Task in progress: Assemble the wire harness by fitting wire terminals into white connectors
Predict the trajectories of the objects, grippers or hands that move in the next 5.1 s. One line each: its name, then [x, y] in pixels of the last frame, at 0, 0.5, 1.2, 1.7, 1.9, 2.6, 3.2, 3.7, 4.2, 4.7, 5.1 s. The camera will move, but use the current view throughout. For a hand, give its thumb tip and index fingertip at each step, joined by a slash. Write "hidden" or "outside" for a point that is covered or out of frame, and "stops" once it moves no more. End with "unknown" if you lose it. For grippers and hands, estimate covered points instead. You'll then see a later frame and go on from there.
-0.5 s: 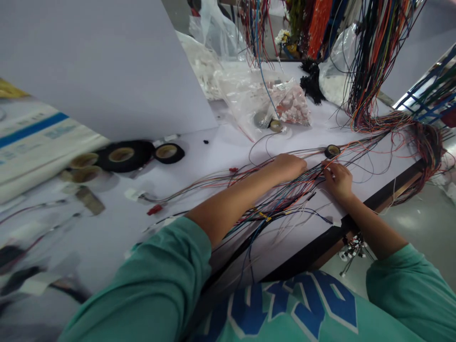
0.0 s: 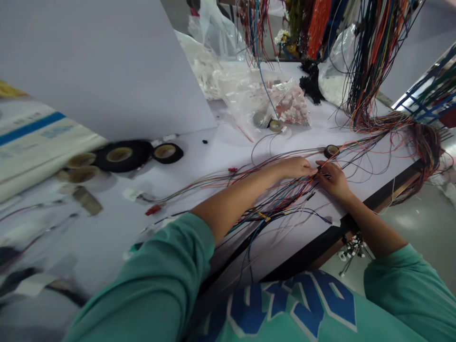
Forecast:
left hand: [314, 173]/[305, 178] [300, 169]/[309, 163] [307, 168]/[313, 165] [321, 165]/[318, 170] [317, 168]/[323, 164] [314, 170]/[320, 168] [323, 173]/[330, 168] [297, 177]/[300, 178] [303, 162]/[302, 159] [297, 166]/[304, 158] [299, 161]/[301, 160]
right hand: [315, 174]/[313, 164] [331, 169]/[333, 167] [334, 171]/[337, 172] [361, 171]/[360, 177] [357, 183]/[361, 177] [363, 168]/[358, 167] [329, 173]/[323, 169] [382, 173]/[376, 170] [387, 191]/[390, 192] [388, 195]/[391, 198] [388, 195]/[391, 198]

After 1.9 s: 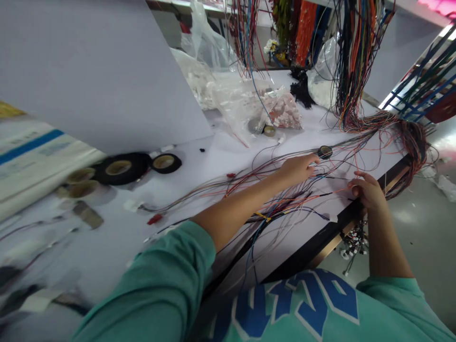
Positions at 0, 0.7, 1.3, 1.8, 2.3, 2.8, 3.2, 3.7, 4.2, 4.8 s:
multicolored wire harness: [278, 203] [277, 204] [277, 205] [278, 202] [278, 202] [278, 203] [278, 204] [277, 203] [279, 198] [262, 195]
thin black wire: hidden hidden hidden hidden hidden hidden [314, 153] [317, 153] [322, 117] [198, 174]
left hand: [312, 168]/[317, 164] [309, 170]/[314, 167] [317, 172]/[324, 167] [293, 178]/[296, 179] [298, 163]/[297, 161] [293, 168]/[299, 159] [294, 163]/[296, 161] [297, 169]/[301, 169] [293, 128]/[292, 137] [112, 248]/[122, 236]
right hand: [350, 179]/[353, 173] [355, 165]/[351, 165] [323, 172]/[318, 169] [372, 168]/[366, 166] [378, 185]/[381, 186] [380, 188]/[382, 191] [380, 189]/[382, 191] [379, 185]/[378, 186] [348, 188]/[342, 187] [325, 172]/[322, 173]

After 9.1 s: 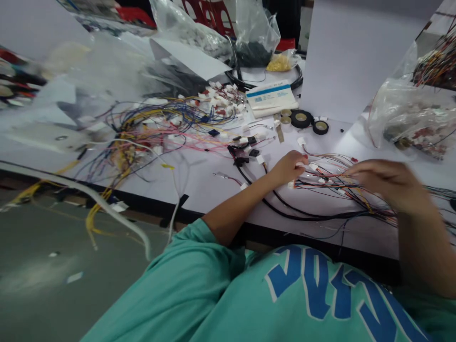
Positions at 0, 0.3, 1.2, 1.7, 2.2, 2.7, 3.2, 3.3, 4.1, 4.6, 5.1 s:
multicolored wire harness: [362, 195] [362, 195] [356, 192] [356, 192] [356, 193] [355, 194] [360, 189] [359, 195] [357, 193] [355, 193] [352, 193]
thin black wire: [342, 174] [314, 173] [308, 182] [307, 183] [304, 185] [303, 184] [309, 175] hidden hidden hidden hidden
white and orange connector: [291, 184] [291, 184] [293, 177] [293, 177] [294, 178] [295, 179] [297, 175] [296, 171] stops
left hand: [301, 168]/[307, 164] [289, 165]/[292, 159] [296, 187]/[301, 176] [298, 188]/[301, 176] [298, 190]/[301, 178] [302, 191]/[303, 180] [307, 185]/[304, 175] [308, 181]/[303, 170] [296, 178]/[297, 167] [300, 183]/[297, 168] [302, 177]/[298, 166]

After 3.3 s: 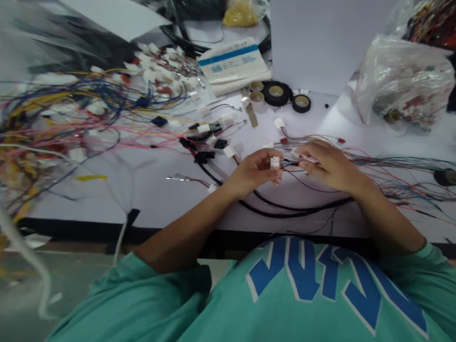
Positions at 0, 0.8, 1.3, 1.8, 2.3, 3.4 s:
multicolored wire harness: [349, 182] [360, 183] [361, 177] [356, 175] [355, 175] [350, 176]
left hand: [290, 175]/[284, 160] [277, 170]/[277, 156] [282, 177]/[278, 158] [283, 172]/[278, 156] [284, 177]/[278, 157] [281, 178]/[278, 158]
right hand: [296, 167]/[290, 162] [313, 167]/[310, 172] [378, 182]/[371, 185] [363, 196]/[353, 194] [356, 192]/[348, 189] [413, 189]/[400, 186]

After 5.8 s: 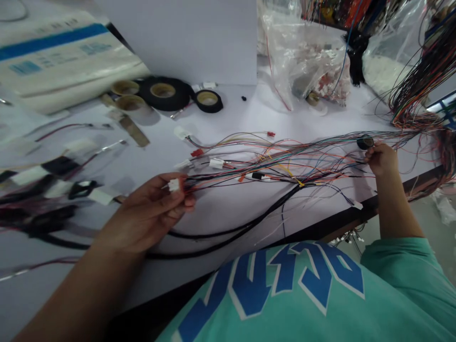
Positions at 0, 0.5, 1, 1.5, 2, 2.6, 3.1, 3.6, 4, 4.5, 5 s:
multicolored wire harness: [285, 169] [285, 170] [285, 170] [280, 170] [278, 170] [278, 171] [279, 172] [280, 172] [280, 175] [281, 182] [280, 175]
white and orange connector: [175, 184] [175, 184] [174, 185] [174, 186] [174, 186] [176, 185] [176, 183] [175, 183] [156, 196] [160, 223] [172, 202]
left hand: [194, 204]/[183, 179] [194, 199]/[181, 179] [192, 199]/[180, 179] [192, 201]/[181, 179] [193, 197]/[183, 179] [197, 195]/[183, 179] [196, 198]/[184, 177] [190, 197]/[181, 176] [182, 214]/[172, 185] [181, 239]/[177, 212] [188, 216]/[188, 195]
right hand: [369, 144]/[377, 146] [390, 142]/[392, 140] [312, 181]/[307, 185] [298, 181]/[294, 187] [298, 183]/[299, 184] [308, 177]/[309, 177] [320, 196]/[318, 204] [318, 206]/[306, 205] [314, 205]/[297, 206] [267, 197]/[258, 193] [274, 174]/[257, 174]

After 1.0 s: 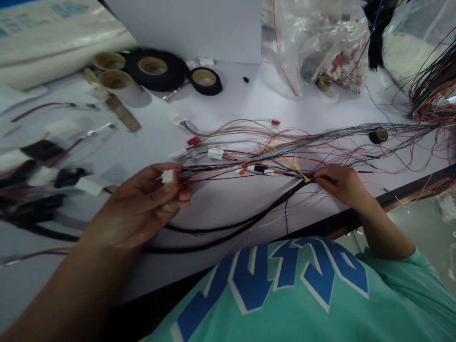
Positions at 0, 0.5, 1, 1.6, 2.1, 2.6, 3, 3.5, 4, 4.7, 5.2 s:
multicolored wire harness: [291, 164] [286, 164] [283, 164] [284, 166] [285, 166] [285, 167] [286, 170] [287, 178] [285, 170] [291, 167] [290, 167]
white and orange connector: [170, 177] [168, 178] [169, 178] [171, 177] [171, 174] [170, 174] [146, 190] [150, 222] [167, 195] [166, 183] [165, 184]
left hand: [189, 192]/[176, 170] [189, 195]/[176, 170] [190, 190]/[179, 170] [194, 189]/[179, 169] [194, 191]/[181, 167] [188, 190]/[177, 167] [177, 209]/[165, 178] [175, 238]/[170, 209] [185, 211]/[184, 188] [179, 196]/[180, 177] [179, 193]/[176, 176]
right hand: [318, 177]/[313, 181] [304, 176]/[298, 182] [305, 179]/[305, 179] [316, 173]/[317, 172] [328, 195]/[325, 202] [325, 205]/[312, 203] [320, 203]/[302, 204] [271, 193]/[261, 187] [278, 168]/[261, 167] [308, 204]/[298, 198] [310, 186]/[303, 177]

